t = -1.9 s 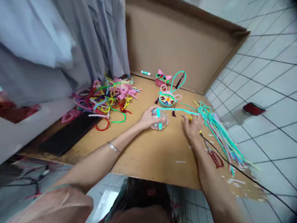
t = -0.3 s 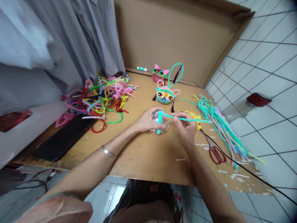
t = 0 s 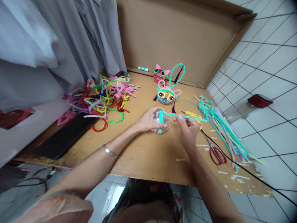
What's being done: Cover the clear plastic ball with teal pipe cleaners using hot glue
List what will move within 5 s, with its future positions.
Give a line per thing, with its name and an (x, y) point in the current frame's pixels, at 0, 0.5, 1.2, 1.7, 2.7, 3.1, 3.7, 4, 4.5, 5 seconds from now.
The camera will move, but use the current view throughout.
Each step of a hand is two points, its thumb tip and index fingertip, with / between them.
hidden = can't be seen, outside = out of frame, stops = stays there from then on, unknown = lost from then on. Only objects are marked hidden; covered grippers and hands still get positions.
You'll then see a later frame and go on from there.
teal pipe cleaner: (185, 116) (183, 126) (185, 124) stops
right hand: (179, 115)/(176, 121) (166, 129)/(159, 121) (174, 121)/(167, 120) (173, 121)/(166, 120) (172, 120)/(167, 120) (171, 121)/(166, 121) (170, 122)/(165, 123) stops

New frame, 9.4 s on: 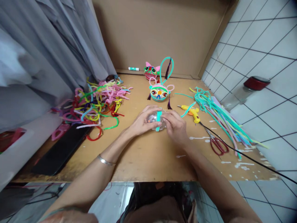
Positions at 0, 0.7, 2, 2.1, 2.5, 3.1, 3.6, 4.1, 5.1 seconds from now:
teal pipe cleaner: (182, 116) (181, 117) (182, 112) (183, 112) (183, 113) (181, 120) (175, 126) (181, 128) (181, 112)
left hand: (162, 124)/(162, 111) (162, 126)/(163, 112) (162, 129)/(161, 112) (162, 130)/(162, 112) (163, 131)/(163, 112) stops
right hand: (166, 119)/(159, 118) (166, 119)/(160, 117) (170, 115)/(168, 106) (172, 115)/(169, 106) (173, 115)/(170, 104) (176, 121)/(174, 112) (163, 122)/(162, 109) (162, 117)/(163, 111) (171, 115)/(165, 113)

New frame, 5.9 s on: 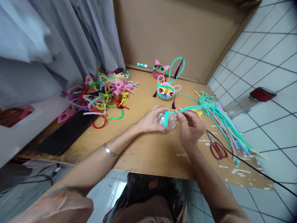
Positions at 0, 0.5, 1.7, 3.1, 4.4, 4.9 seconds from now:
clear plastic ball: (166, 121) (166, 120) (158, 111) (162, 116) stops
teal pipe cleaner: (187, 109) (188, 107) (162, 88) (178, 98) (181, 102) (182, 104)
yellow hot glue gun: (200, 113) hidden (193, 111) (185, 103) stops
left hand: (167, 130)/(171, 112) (168, 130)/(171, 112) (161, 112)/(155, 99) (166, 120)/(163, 105) stops
right hand: (179, 114)/(178, 115) (181, 112)/(179, 111) (189, 114)/(196, 117) (184, 110)/(190, 105) stops

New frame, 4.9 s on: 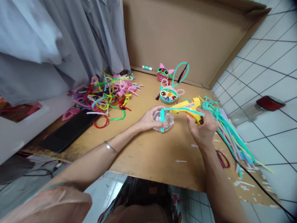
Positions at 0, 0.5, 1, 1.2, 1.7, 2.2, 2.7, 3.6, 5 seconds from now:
teal pipe cleaner: (184, 109) (184, 109) (184, 112) (184, 108) (181, 108) (185, 113) (182, 122) (179, 126) (179, 126)
yellow hot glue gun: (189, 108) (189, 108) (189, 108) (190, 109) (198, 118) (195, 122) stops
right hand: (188, 116)/(194, 110) (188, 117)/(193, 111) (189, 118)/(194, 111) (188, 116)/(196, 112) (194, 119)/(200, 120) (177, 116)/(178, 110) (169, 115)/(166, 118) (167, 121)/(164, 121) (167, 121)/(163, 120)

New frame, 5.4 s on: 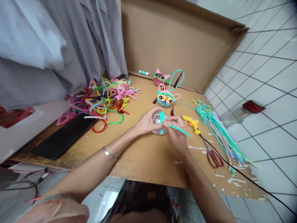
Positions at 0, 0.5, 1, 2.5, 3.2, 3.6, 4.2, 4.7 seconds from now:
clear plastic ball: (160, 122) (160, 123) (160, 123) (160, 123) (160, 123) (161, 123) (162, 127) (163, 127)
teal pipe cleaner: (177, 128) (177, 128) (176, 128) (176, 128) (175, 128) (176, 129) (177, 122) (181, 122)
left hand: (163, 126)/(162, 112) (163, 126)/(163, 113) (164, 124)/(163, 114) (166, 130)/(165, 116) (164, 136)/(165, 115) (164, 132)/(166, 116) (167, 133)/(167, 117) (167, 134)/(168, 117)
right hand: (165, 124)/(162, 123) (165, 124)/(162, 123) (165, 123)/(162, 123) (165, 124)/(162, 123) (165, 124)/(162, 123) (165, 124)/(163, 123) (168, 122)/(167, 119) (171, 121)/(168, 120)

